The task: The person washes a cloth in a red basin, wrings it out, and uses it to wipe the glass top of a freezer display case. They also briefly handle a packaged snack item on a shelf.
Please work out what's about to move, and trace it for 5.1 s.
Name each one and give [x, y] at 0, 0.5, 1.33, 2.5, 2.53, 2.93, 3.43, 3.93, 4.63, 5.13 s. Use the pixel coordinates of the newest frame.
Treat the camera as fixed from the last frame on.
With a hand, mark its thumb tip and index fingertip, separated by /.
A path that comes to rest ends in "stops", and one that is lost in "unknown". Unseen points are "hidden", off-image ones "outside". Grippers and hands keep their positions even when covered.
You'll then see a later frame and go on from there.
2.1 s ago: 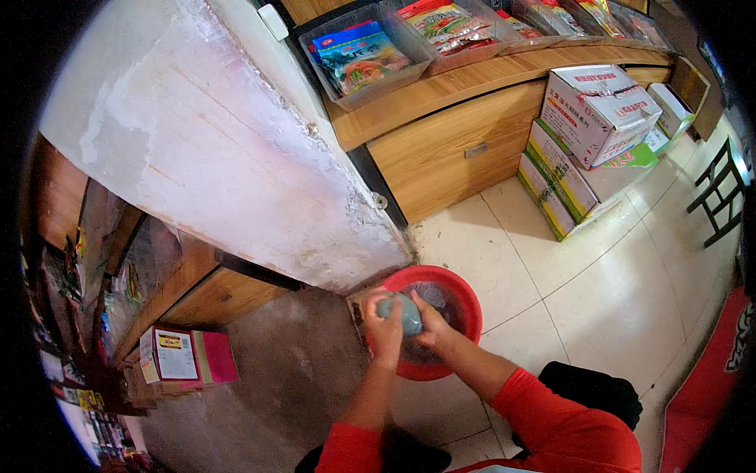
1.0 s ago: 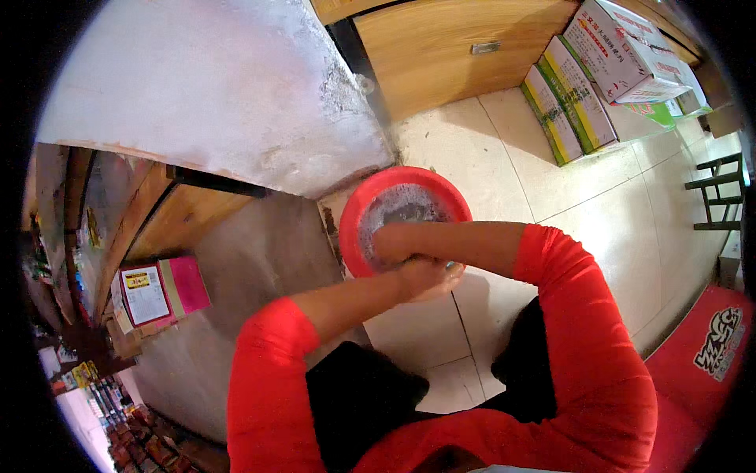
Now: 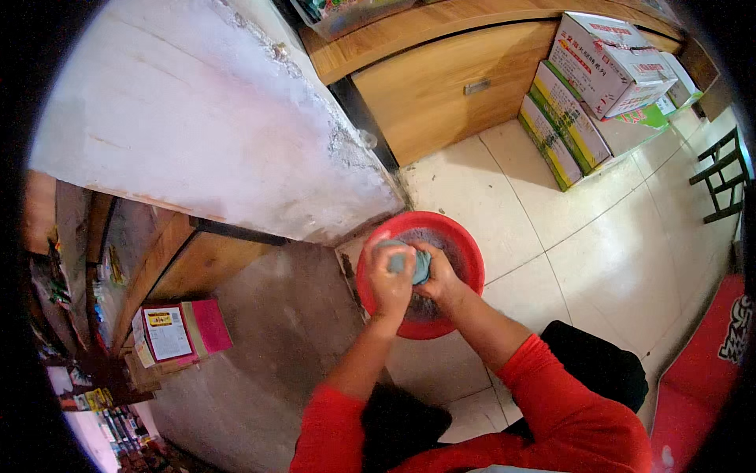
grey-green cloth: [412, 265] [428, 320] [445, 308] hidden hidden hidden [415, 296] [392, 319] [414, 289] [398, 280]
left hand: [401, 257]/[395, 252] [442, 356]/[452, 346] [464, 329]/[469, 313] [462, 313]/[463, 303] [461, 315]/[462, 305] [460, 317]/[461, 313] [414, 323]/[416, 305] [396, 333]/[375, 301] [398, 305]/[383, 291] [428, 307]/[425, 291]
right hand: [409, 245]/[396, 246] [374, 296]/[376, 314] [404, 310]/[411, 308] [405, 308]/[407, 301] [406, 309]/[407, 302] [406, 310]/[409, 306] [406, 274]/[407, 288] [405, 277]/[403, 288] [423, 246]/[415, 227] [415, 321]/[396, 290]

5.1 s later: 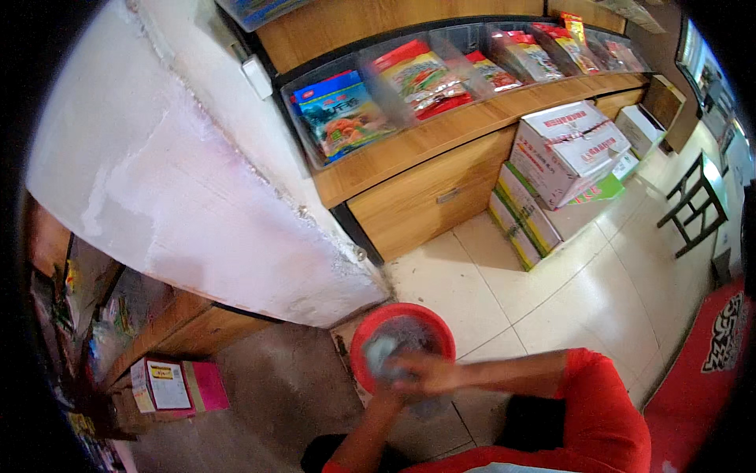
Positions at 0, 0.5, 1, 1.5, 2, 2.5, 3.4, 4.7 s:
grey-green cloth: [385, 357] [453, 325] [433, 330] [430, 340] [429, 340] [426, 340] [526, 175] [337, 148]
clear plastic bin with blue packets: [343, 114] [343, 114] [338, 113] [337, 110] [336, 111] [336, 112] [436, 303] [407, 392]
blue snack packet: [340, 115] [340, 115] [341, 113] [340, 110] [340, 111] [338, 113] [432, 297] [408, 390]
left hand: [410, 377]/[407, 364] [405, 229]/[390, 215] [347, 140]/[350, 139] [353, 144]/[348, 137] [351, 144]/[350, 139] [348, 147]/[348, 138] [431, 382]/[420, 348] [403, 414]/[395, 395]
right hand: [398, 386]/[383, 365] [447, 328]/[451, 304] [435, 337]/[435, 309] [435, 353]/[432, 325] [434, 357]/[432, 330] [432, 362]/[427, 333] [561, 149]/[522, 134] [318, 152]/[310, 155]

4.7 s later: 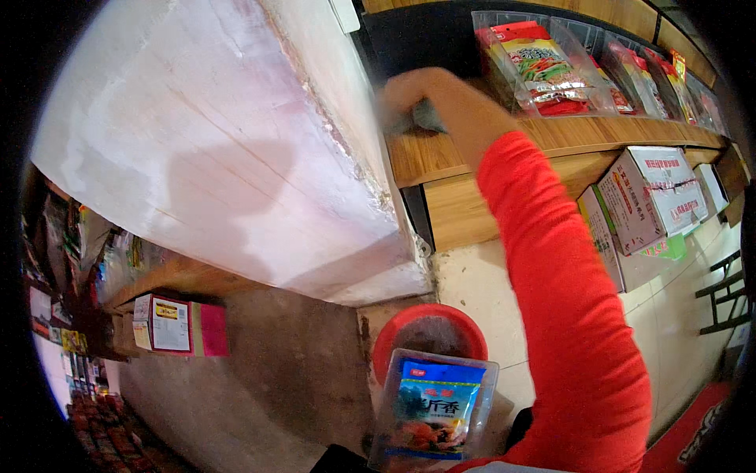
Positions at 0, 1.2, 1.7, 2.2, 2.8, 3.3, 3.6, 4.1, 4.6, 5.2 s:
grey-green cloth: [423, 116] [564, 350] [552, 377] [552, 386] [551, 387] [525, 316] [515, 213] [460, 192] [464, 205] [468, 210]
clear plastic bin with blue packets: [432, 412] [476, 371] [540, 233] [500, 186] [448, 69] [436, 71] [436, 71] [455, 72] [450, 77] [462, 73]
blue snack packet: [433, 409] [478, 365] [537, 223] [498, 188] [448, 76] [436, 79] [436, 79] [444, 101] [443, 110] [447, 110]
left hand: [418, 429]/[415, 404] [430, 435]/[433, 404] [485, 322]/[492, 279] [463, 271]/[462, 230] [448, 126]/[439, 110] [447, 130]/[447, 149] [516, 78]/[507, 65] [452, 74]/[427, 51] [458, 84]/[432, 50] [447, 74]/[439, 54]
right hand: [400, 114]/[388, 115] [567, 336]/[558, 321] [560, 373]/[548, 348] [557, 383]/[543, 362] [553, 381]/[537, 361] [520, 272]/[523, 278] [512, 126]/[509, 152] [464, 137]/[447, 145] [472, 155]/[461, 152] [481, 157]/[474, 145]

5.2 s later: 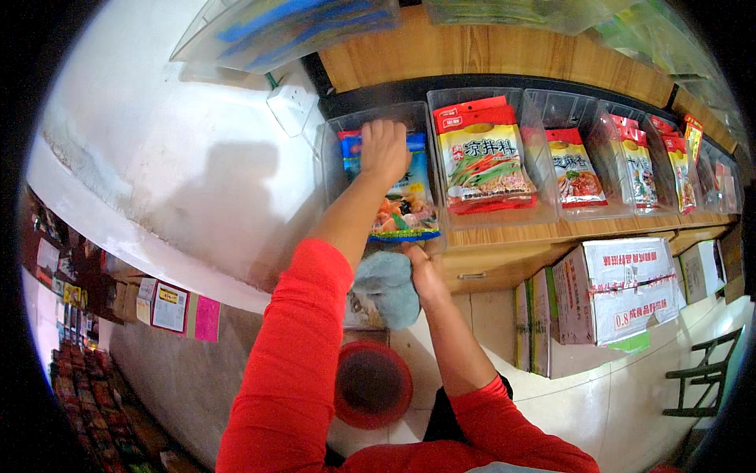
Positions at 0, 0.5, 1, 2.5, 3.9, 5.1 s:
grey-green cloth: [386, 287] [385, 282] [389, 268] [377, 270] [370, 384] [357, 391]
left hand: [405, 150]/[398, 131] [407, 170]/[397, 151] [412, 163]/[407, 140] [399, 157]/[388, 125] [365, 388]/[365, 383] [355, 374]/[362, 377]
right hand: [405, 245]/[411, 227] [403, 240]/[404, 229] [407, 225]/[411, 205] [400, 212]/[403, 207] [374, 388]/[382, 368] [356, 382]/[372, 376]

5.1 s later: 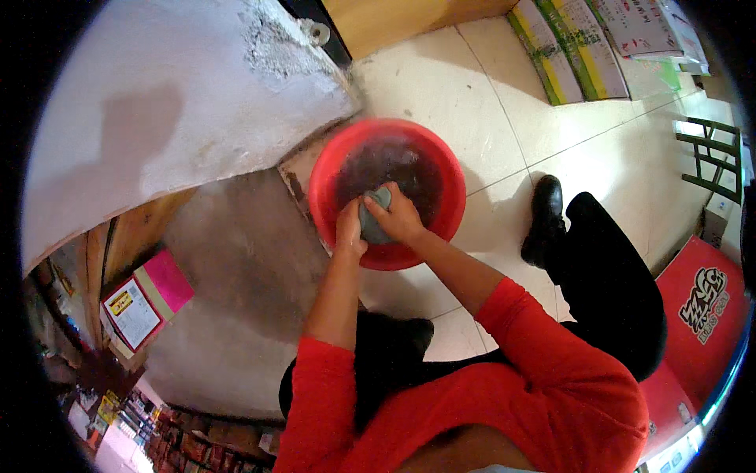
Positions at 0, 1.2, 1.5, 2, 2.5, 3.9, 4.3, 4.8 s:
grey-green cloth: [374, 218] [370, 208] [376, 210] [393, 203] [376, 216] [359, 197] [356, 212] [375, 220]
left hand: [357, 197]/[367, 198] [357, 196]/[371, 193] [358, 195]/[368, 189] [362, 215]/[350, 188] [364, 231]/[360, 213] [349, 202]/[341, 186] [344, 212]/[353, 200] [356, 227]/[355, 191]
right hand: [367, 204]/[382, 186] [355, 242]/[355, 222] [376, 189]/[381, 183] [419, 181]/[431, 163] [380, 247]/[371, 228] [361, 212]/[359, 191] [348, 222]/[345, 207] [381, 177]/[370, 180]

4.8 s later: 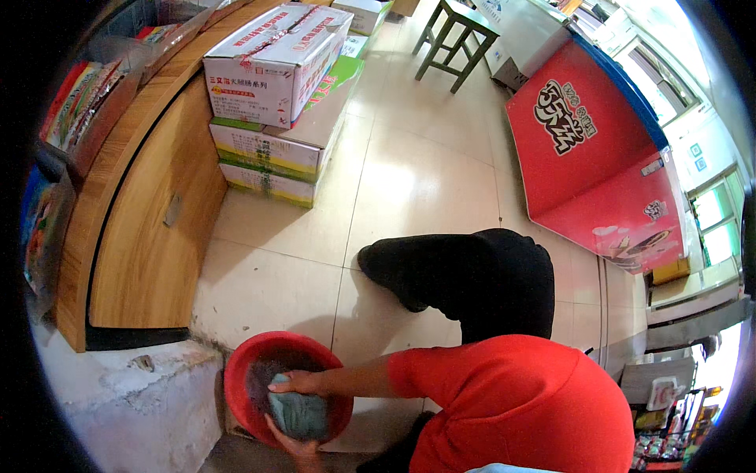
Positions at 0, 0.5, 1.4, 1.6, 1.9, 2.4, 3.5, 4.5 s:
grey-green cloth: [298, 412] [292, 411] [287, 409] [278, 411] [282, 423] [290, 416] [306, 412] [265, 424]
left hand: [291, 427]/[271, 406] [283, 415]/[279, 397] [264, 421]/[271, 403] [262, 418]/[277, 403] [260, 416]/[273, 401] [270, 411]/[262, 416] [346, 404]/[342, 398] [245, 431]/[263, 409]
right hand: [268, 389]/[269, 393] [278, 437]/[276, 424] [268, 393]/[268, 397] [278, 424]/[268, 409] [282, 437]/[273, 423] [276, 407]/[276, 414] [289, 434]/[294, 423] [266, 431]/[265, 420]

